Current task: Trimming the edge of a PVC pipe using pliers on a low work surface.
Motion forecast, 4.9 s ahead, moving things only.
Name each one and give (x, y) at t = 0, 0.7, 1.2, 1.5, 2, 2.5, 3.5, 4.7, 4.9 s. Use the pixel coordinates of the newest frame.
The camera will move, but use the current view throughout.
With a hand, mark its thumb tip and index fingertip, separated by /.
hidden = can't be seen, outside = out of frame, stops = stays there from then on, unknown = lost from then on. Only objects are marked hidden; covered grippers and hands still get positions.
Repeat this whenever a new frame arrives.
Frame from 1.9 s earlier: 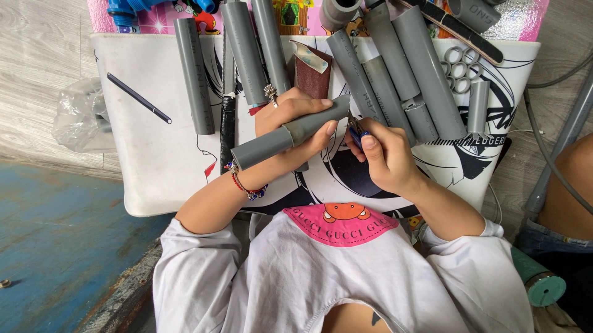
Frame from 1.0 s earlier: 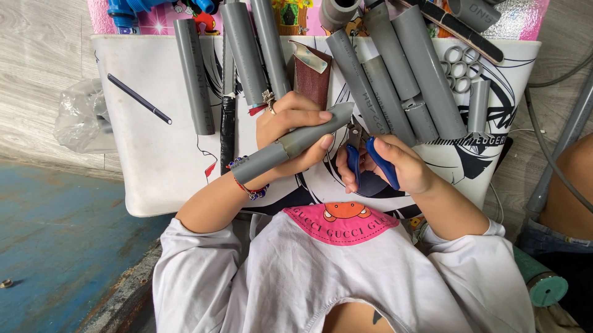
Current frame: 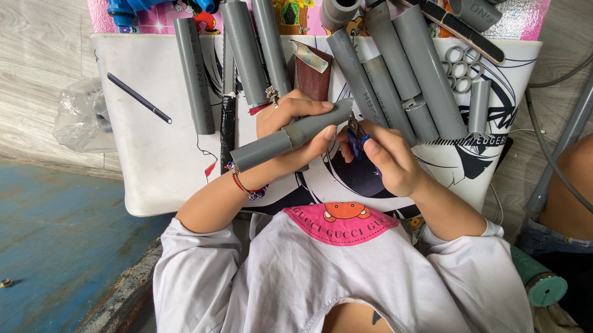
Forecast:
gray PVC pipe with tapered tip: (293, 135) (292, 143) (300, 146) (306, 132) (300, 128) (297, 136) (305, 142) (323, 140) (331, 142)
blue-handled cutting pliers: (359, 142) (358, 137) (356, 135) (347, 139) (353, 135) (361, 145) (360, 141) (350, 135) (351, 138)
left hand: (331, 125)/(330, 105) (334, 129)/(334, 107) (332, 125)/(333, 110) (335, 107)/(328, 103) (329, 108)/(327, 93) (335, 128)/(332, 109) (336, 127)/(333, 111) (333, 110)/(340, 105) (322, 113)/(344, 108)
right hand: (369, 141)/(344, 151) (366, 138)/(346, 148) (367, 131)/(352, 153) (359, 122)/(342, 151) (364, 120)/(335, 144) (373, 140)/(337, 145) (371, 134)/(340, 143) (364, 118)/(343, 149) (361, 121)/(345, 160)

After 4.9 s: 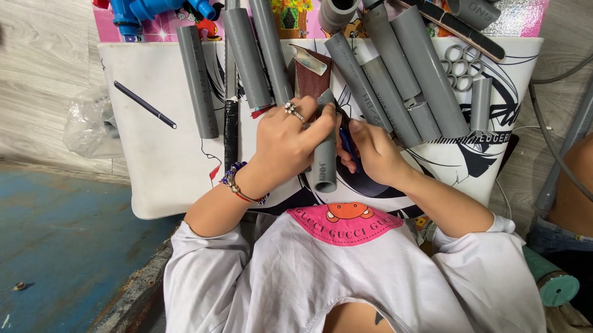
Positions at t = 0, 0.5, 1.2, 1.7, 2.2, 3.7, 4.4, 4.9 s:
gray PVC pipe with tapered tip: (325, 142) (321, 135) (318, 129) (293, 112) (293, 124) (266, 102) (289, 125) (292, 130)
blue-handled cutting pliers: (347, 137) (340, 133) (342, 133) (355, 133) (361, 134) (388, 132) (365, 140) (354, 133)
left hand: (315, 113)/(337, 108) (322, 105)/(333, 105) (310, 106)/(316, 105) (334, 118)/(326, 90) (332, 125)/(325, 102) (276, 102)/(294, 72) (318, 127)/(317, 101) (330, 129)/(325, 99)
right hand: (357, 120)/(343, 160) (347, 116)/(340, 159) (346, 106)/(329, 142) (351, 145)/(336, 110) (374, 141)/(340, 120) (363, 139)/(367, 96) (359, 150)/(341, 127) (360, 131)/(335, 142)

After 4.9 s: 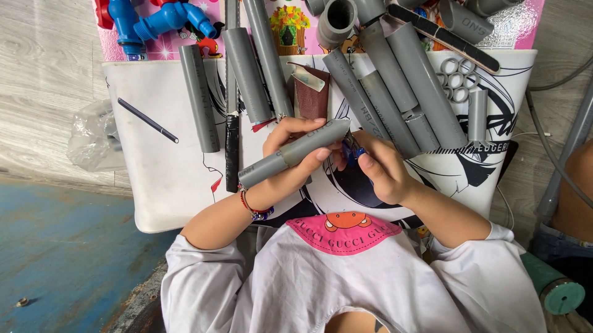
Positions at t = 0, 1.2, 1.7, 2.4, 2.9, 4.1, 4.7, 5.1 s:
gray PVC pipe with tapered tip: (295, 152) (292, 154) (295, 157) (300, 166) (305, 168) (298, 157) (303, 162) (302, 161)
left hand: (331, 151)/(326, 121) (323, 146)/(313, 121) (328, 147)/(315, 121) (331, 148)/(318, 129) stops
right hand: (361, 152)/(337, 161) (359, 150)/(337, 154) (358, 150)/(337, 156) (361, 147)/(338, 165) (365, 150)/(337, 167) (368, 148)/(332, 141) stops

